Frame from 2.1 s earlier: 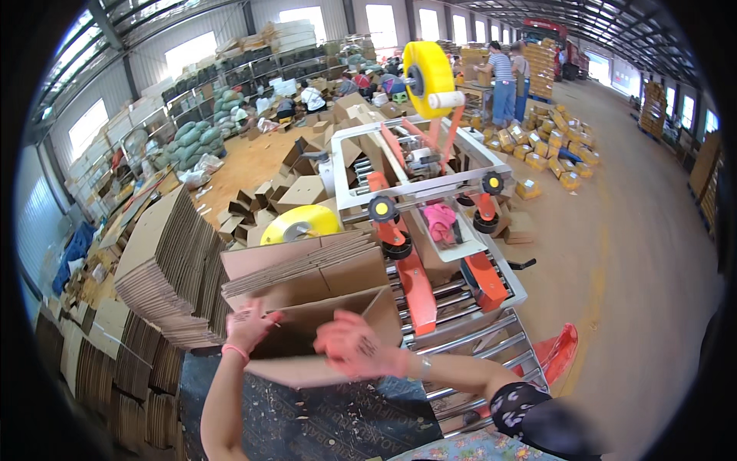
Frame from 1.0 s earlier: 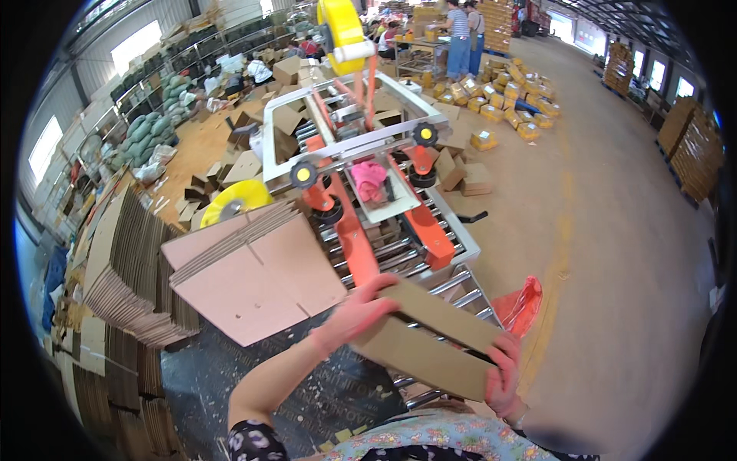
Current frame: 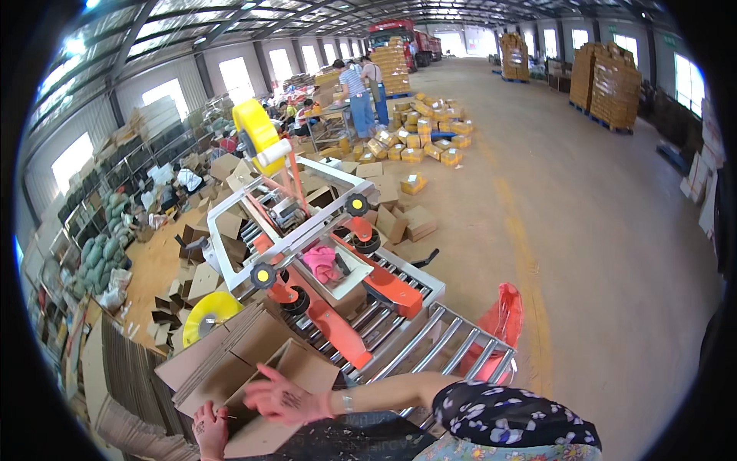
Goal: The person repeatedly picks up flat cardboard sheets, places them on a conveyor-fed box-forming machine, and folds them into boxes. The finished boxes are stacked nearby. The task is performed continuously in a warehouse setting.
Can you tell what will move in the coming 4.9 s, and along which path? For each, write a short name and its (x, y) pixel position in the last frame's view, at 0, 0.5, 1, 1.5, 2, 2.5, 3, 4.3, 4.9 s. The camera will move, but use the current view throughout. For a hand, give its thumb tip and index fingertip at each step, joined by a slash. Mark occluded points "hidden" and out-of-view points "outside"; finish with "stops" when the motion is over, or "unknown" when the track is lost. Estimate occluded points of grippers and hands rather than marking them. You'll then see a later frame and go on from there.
brown cardboard box: (276, 398) (373, 433) (370, 456) (389, 324) (336, 299) hidden hidden hidden hidden
brown cardboard box: hidden (259, 380) (259, 380) (259, 380) (239, 397) outside outside (328, 303) hidden
brown cardboard box: hidden hidden hidden hidden hidden (241, 396) (241, 396) (239, 407) outside
left hand: (219, 413)/(213, 398) outside (318, 449)/(292, 434) (398, 309)/(391, 293) (239, 402)/(217, 391) (295, 454)/outside outside/(309, 457) (236, 399)/(213, 390) outside
right hand: (273, 421)/(268, 413) outside (433, 442)/(416, 431) (421, 349)/(421, 332) (248, 389)/(226, 371) (413, 460)/(413, 452) (349, 433)/(335, 420) (244, 385)/(227, 369) outside

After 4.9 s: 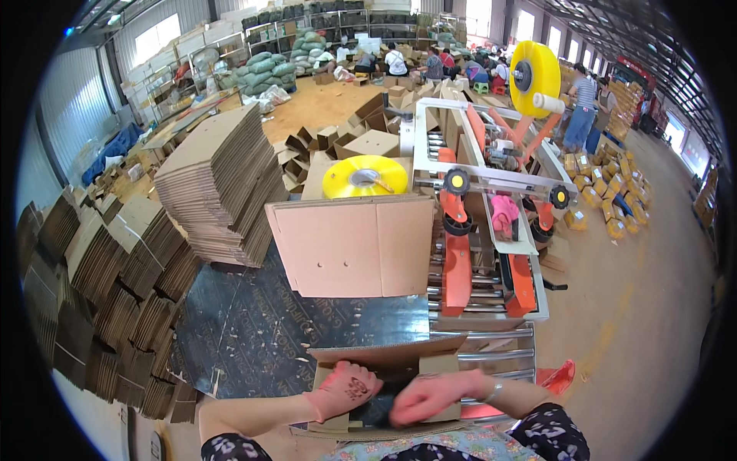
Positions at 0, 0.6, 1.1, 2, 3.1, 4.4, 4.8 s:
brown cardboard box: (386, 386) (409, 387) (508, 299) hidden hidden hidden hidden
brown cardboard box: (355, 248) (355, 248) (355, 248) (386, 341) (389, 386) (501, 255) hidden
brown cardboard box: hidden hidden hidden (352, 243) (352, 243) (354, 244) (347, 303)
left hand: (376, 386)/(361, 384) (380, 347)/(374, 329) (519, 294)/(523, 282) (328, 286)/(317, 254) (364, 423)/(370, 396) (358, 256)/(351, 238) (307, 246)/(291, 244)
right hand: (406, 418)/(410, 418) (459, 415)/(458, 396) (521, 334)/(534, 324) (433, 384)/(436, 381) (397, 406)/(388, 387) (364, 228)/(367, 200) (402, 343)/(405, 334)

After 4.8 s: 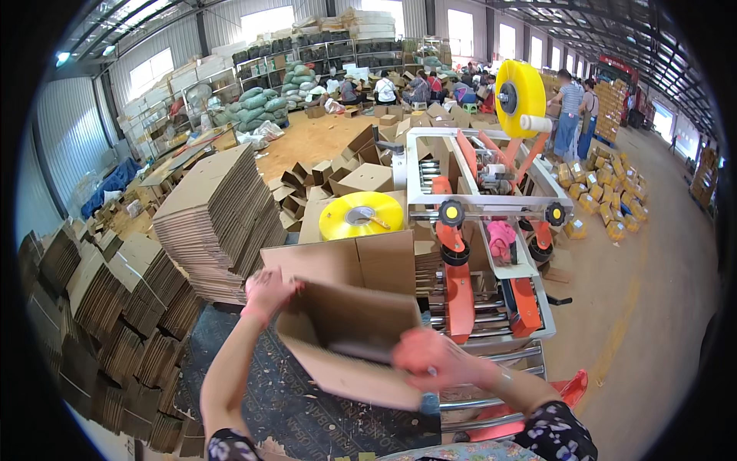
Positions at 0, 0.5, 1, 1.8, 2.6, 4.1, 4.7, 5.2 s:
brown cardboard box: (351, 340) (394, 424) (473, 400) (504, 282) hidden hidden hidden hidden
brown cardboard box: (343, 263) (343, 263) (343, 263) (345, 280) (391, 412) (493, 281) hidden hidden
left hand: (309, 286)/(293, 284) outside/(366, 446) (464, 361)/(458, 345) (361, 296)/(347, 275) (365, 436)/(357, 425) (303, 436)/(298, 428) (229, 415)/(227, 403) (174, 253)/(187, 253)
right hand: (408, 376)/(410, 368) (395, 447)/(388, 431) (522, 434)/(523, 419) (356, 262)/(356, 234) (386, 451)/(384, 444) (361, 404)/(377, 376) (278, 371)/(276, 359) (250, 243)/(254, 245)

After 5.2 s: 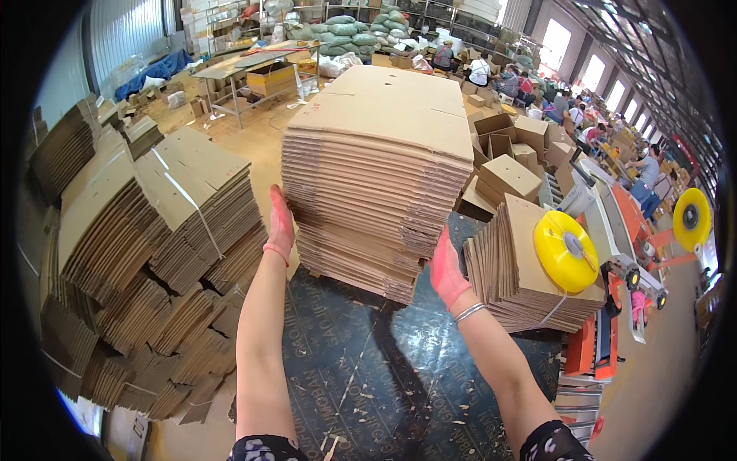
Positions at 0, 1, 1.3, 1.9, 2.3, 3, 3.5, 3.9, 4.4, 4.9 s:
stack of flat cardboard boxes: (374, 161) (418, 416) (469, 435) (475, 421) (490, 415) (543, 420) (554, 337) (567, 343) (612, 354) (612, 354)
brown cardboard box: hidden hidden hidden hidden hidden hidden hidden hidden (589, 415) (575, 428)
left hand: (277, 187)/(288, 188) outside outside (357, 435)/(365, 434) (446, 383)/(444, 377) (407, 441)/(397, 426) (450, 335)/(444, 322) (514, 392)/(498, 369) (577, 426)/(579, 404) (547, 455)/(549, 447)
right hand: (448, 227)/(433, 223) (502, 447)/(498, 437) (559, 415)/(548, 408) (551, 400)/(534, 402) (556, 403)/(542, 407) (599, 422)/(598, 410) (620, 336)/(610, 332) (603, 390)/(618, 372) (586, 447)/(588, 439) outside

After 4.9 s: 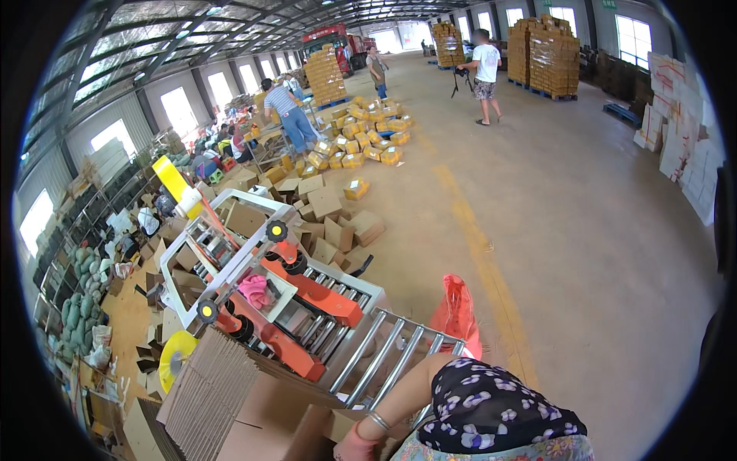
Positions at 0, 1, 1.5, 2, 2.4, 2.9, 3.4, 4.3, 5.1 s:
brown cardboard box: (328, 438) (370, 350) (292, 328) hidden hidden hidden hidden hidden hidden
brown cardboard box: hidden (258, 440) (265, 447) (323, 455) (346, 459) (381, 384) (292, 339) hidden hidden
brown cardboard box: hidden hidden hidden (264, 439) (264, 439) (264, 439) (264, 439) (327, 456) outside
left hand: outside (322, 316)/(318, 312) outside/(238, 459) outside outside (332, 372)/(320, 362) (322, 415)/(316, 410) outside outside
right hand: outside (413, 362)/(406, 351) (254, 441)/(233, 426) outside (323, 453)/(300, 451) (446, 361)/(434, 357) (279, 369)/(267, 353) outside (358, 440)/(342, 444)

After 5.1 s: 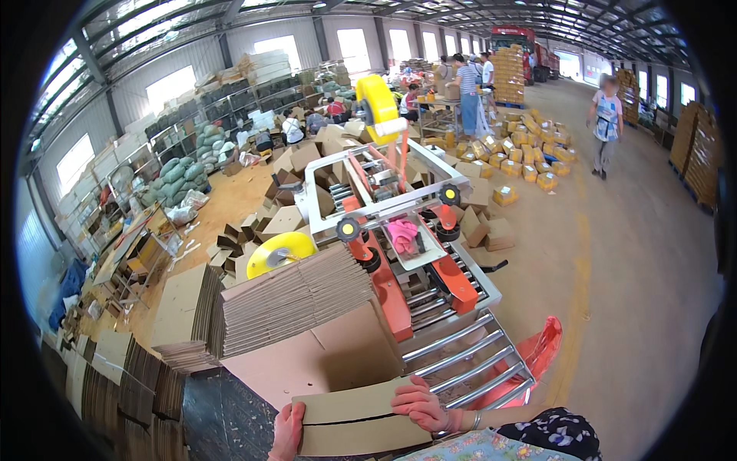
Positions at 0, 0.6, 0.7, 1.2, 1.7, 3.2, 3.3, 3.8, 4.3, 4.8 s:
brown cardboard box: (359, 420) (360, 417) (358, 417) (356, 417) (355, 416) (351, 418) (352, 416) (367, 409) (451, 307) (414, 272)
left hand: (302, 404)/(308, 407) (298, 401)/(299, 399) (296, 406)/(298, 404) (295, 402)/(298, 410) (297, 402)/(295, 407) (305, 405)/(290, 394) (304, 402)/(290, 393) (310, 394)/(300, 382) (476, 288)/(478, 272) (331, 385)/(325, 373)
right hand: (412, 414)/(396, 409) (414, 407)/(396, 404) (410, 405)/(393, 402) (408, 408)/(391, 404) (407, 408)/(391, 406) (406, 417)/(376, 418) (404, 411)/(379, 410) (423, 397)/(411, 393) (468, 347)/(477, 334) (316, 343)/(312, 319)

